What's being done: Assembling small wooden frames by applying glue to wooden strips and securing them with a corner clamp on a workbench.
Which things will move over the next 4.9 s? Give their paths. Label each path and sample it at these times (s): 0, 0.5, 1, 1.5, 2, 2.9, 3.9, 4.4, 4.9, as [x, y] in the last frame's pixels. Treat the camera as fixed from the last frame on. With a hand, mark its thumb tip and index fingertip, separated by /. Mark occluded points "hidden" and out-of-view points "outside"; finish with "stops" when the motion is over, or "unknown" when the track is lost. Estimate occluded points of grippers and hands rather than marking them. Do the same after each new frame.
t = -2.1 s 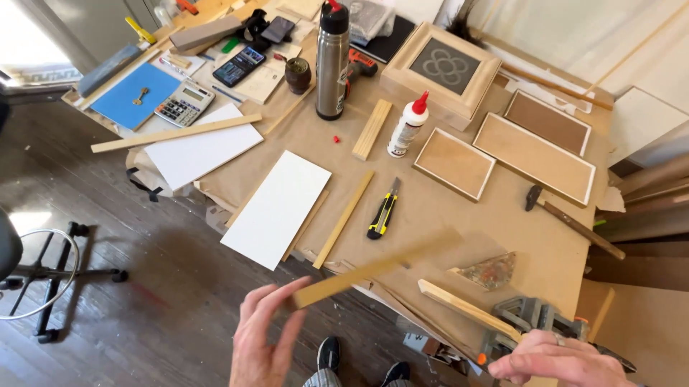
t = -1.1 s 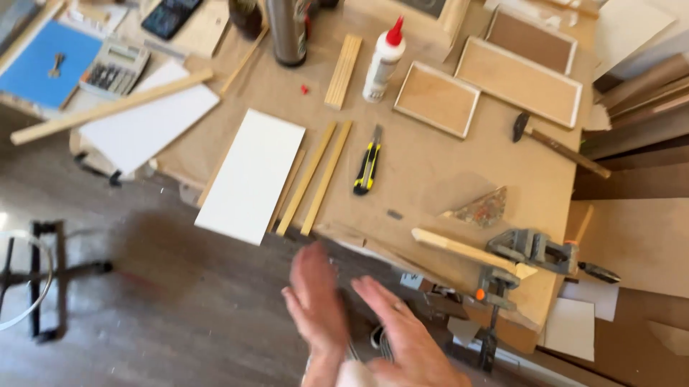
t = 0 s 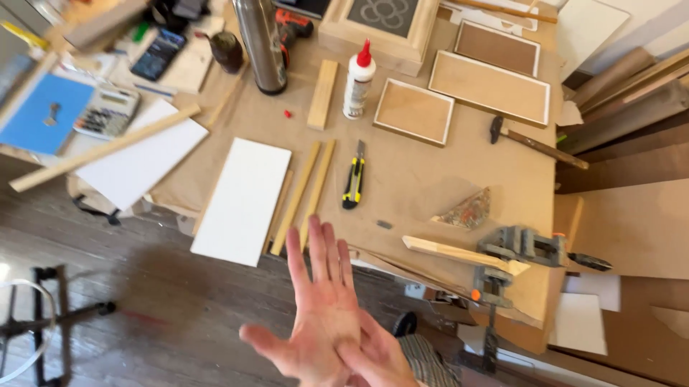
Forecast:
yellow and black utility knife: [354, 178] [354, 178] [354, 178] [363, 174] [573, 308] [556, 297] [542, 305] [541, 307] [596, 306]
left hand: [246, 332]/[297, 228] [264, 305]/[308, 228] [329, 202]/[330, 182] [366, 194]/[353, 191] [554, 296]/[544, 280] [475, 283]/[485, 262] [476, 282]/[482, 262] [475, 277]/[486, 261] [505, 283]/[507, 255]
right hand: [332, 324]/[330, 276] [329, 328]/[356, 256] unknown

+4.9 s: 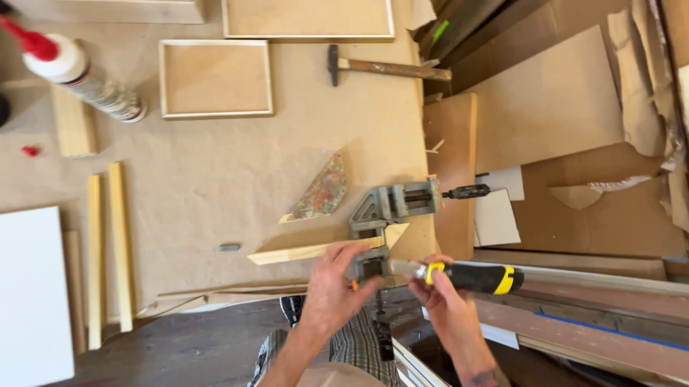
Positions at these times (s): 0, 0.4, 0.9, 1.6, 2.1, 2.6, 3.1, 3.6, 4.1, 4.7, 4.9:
L-shaped wooden frame half: [121, 246] [121, 246] [121, 246] [121, 246] [121, 246] [121, 246] [121, 246] [121, 246] [121, 246] [121, 246] [130, 229]
yellow and black utility knife: [468, 276] [374, 318] [294, 359] [239, 377] outside outside outside [234, 353] [216, 182] [193, 170] [193, 170]
left hand: [375, 279]/[367, 247] [298, 346]/[288, 353] outside outside outside outside outside outside outside [163, 282]/[145, 268] [164, 287]/[152, 275]
right hand: [430, 273]/[427, 262] [348, 324]/[340, 308] [269, 359]/[263, 341] outside/[211, 375] outside outside/[233, 380] outside [236, 343]/[217, 348] [237, 184]/[214, 172] [185, 241]/[187, 225] [186, 255]/[188, 239]

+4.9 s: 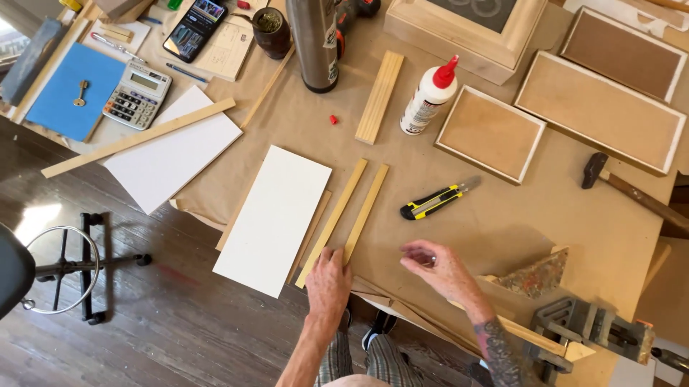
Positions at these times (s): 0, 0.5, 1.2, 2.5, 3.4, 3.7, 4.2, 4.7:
L-shaped wooden frame half: [333, 221] [333, 221] [335, 231] [380, 273] [478, 270] [485, 286] [497, 322] [497, 349]
L-shaped wooden frame half: [364, 217] [416, 245] [454, 307] [399, 282] [512, 288] [526, 311] [536, 365] outside
left hand: [348, 270]/[343, 254] [354, 293]/[363, 275] [313, 294]/[307, 279] [372, 321]/[374, 325] [493, 321]/[502, 283] [501, 343]/[515, 316] [536, 384]/[537, 355] outside
right hand: [404, 266]/[403, 251] [417, 232]/[410, 220] [455, 258]/[437, 255] [405, 240]/[409, 228] [500, 288]/[509, 276] [509, 317]/[519, 289] [543, 340]/[568, 323] [543, 370]/[567, 356]

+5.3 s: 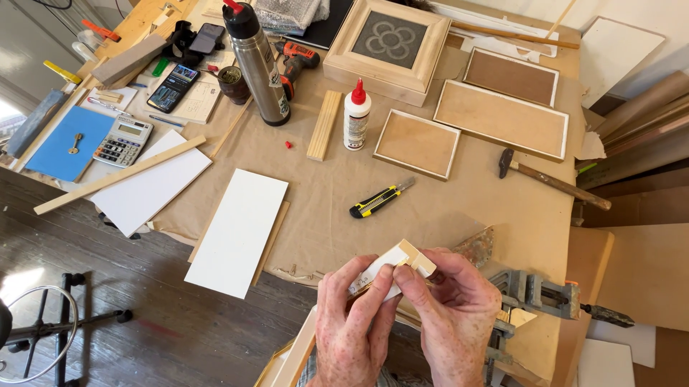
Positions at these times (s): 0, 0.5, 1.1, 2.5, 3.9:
L-shaped wooden frame half: [377, 267] [371, 263] [332, 248] [263, 300] [303, 333]
L-shaped wooden frame half: [394, 288] [388, 283] [348, 262] [278, 310] [325, 352]
white glue bottle with red nozzle: [356, 117] [356, 117] [356, 117] hidden [384, 171]
left hand: [395, 291]/[388, 267] [386, 285]/[380, 263] [346, 273]/[342, 246] [277, 313]/[266, 294] [328, 360]/[317, 322]
right hand: [400, 272]/[417, 258] [394, 267]/[406, 257] [395, 266]/[396, 259] [409, 194]/[363, 220] [407, 177]/[382, 119]

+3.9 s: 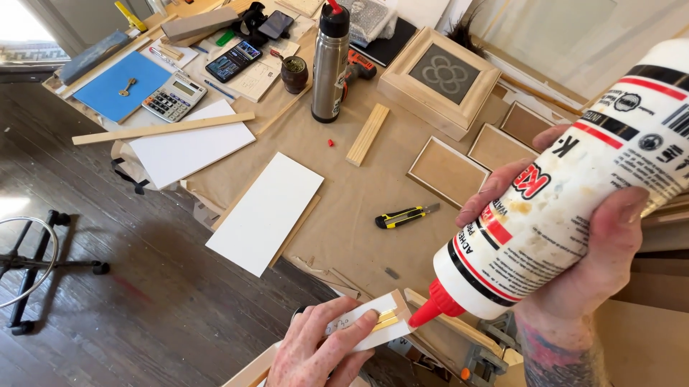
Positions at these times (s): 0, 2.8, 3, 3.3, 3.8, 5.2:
L-shaped wooden frame half: [353, 318] hidden [299, 208] [348, 256] [393, 338] [399, 349]
L-shaped wooden frame half: [371, 340] hidden [308, 222] [356, 278] [408, 368] [421, 379]
white glue bottle with red nozzle: [560, 188] [424, 128] [413, 134] stops
right hand: [628, 196]/[537, 147] [387, 148]/[385, 137] [374, 152]/[360, 134] [438, 266]/[400, 237] [511, 373]/[454, 327] [453, 372]/[473, 372]

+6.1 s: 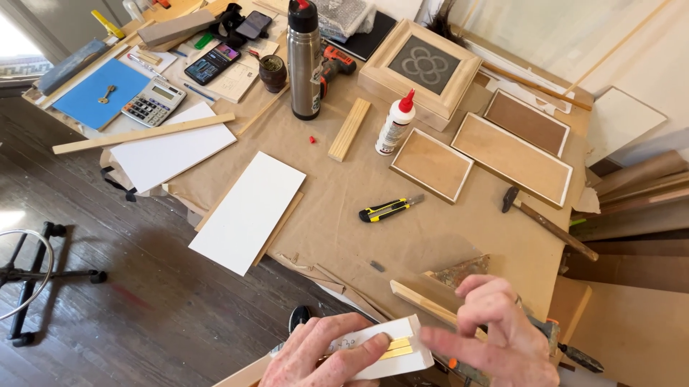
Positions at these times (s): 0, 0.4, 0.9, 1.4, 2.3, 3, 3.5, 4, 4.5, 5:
L-shaped wooden frame half: [364, 338] [362, 335] [364, 327] [366, 322] [270, 201] [294, 265] [303, 250] [263, 255] [244, 253] [268, 260]
L-shaped wooden frame half: [382, 367] [381, 364] [380, 357] [380, 352] [351, 237] [332, 222] stops
white glue bottle with red nozzle: [395, 125] [395, 125] [395, 125] [395, 125] [395, 125] [395, 125] [395, 125] [395, 125] [452, 69] [476, 143]
left hand: [384, 376]/[388, 339] [384, 373]/[388, 336] [383, 368]/[386, 329] [381, 364]/[386, 327] [291, 199]/[268, 176] [83, 302]/[99, 274] [344, 287]/[338, 256] [296, 257]/[290, 222] [280, 252]/[277, 221] [315, 258]/[312, 224]
right hand: outside/[416, 319] [471, 357]/[413, 315] [455, 354]/[417, 303] [451, 327]/[448, 325] [351, 277]/[376, 240] [396, 229]/[382, 196] [365, 230]/[401, 193] [414, 167]/[370, 143] [436, 101]/[438, 89] [498, 170]/[512, 125]

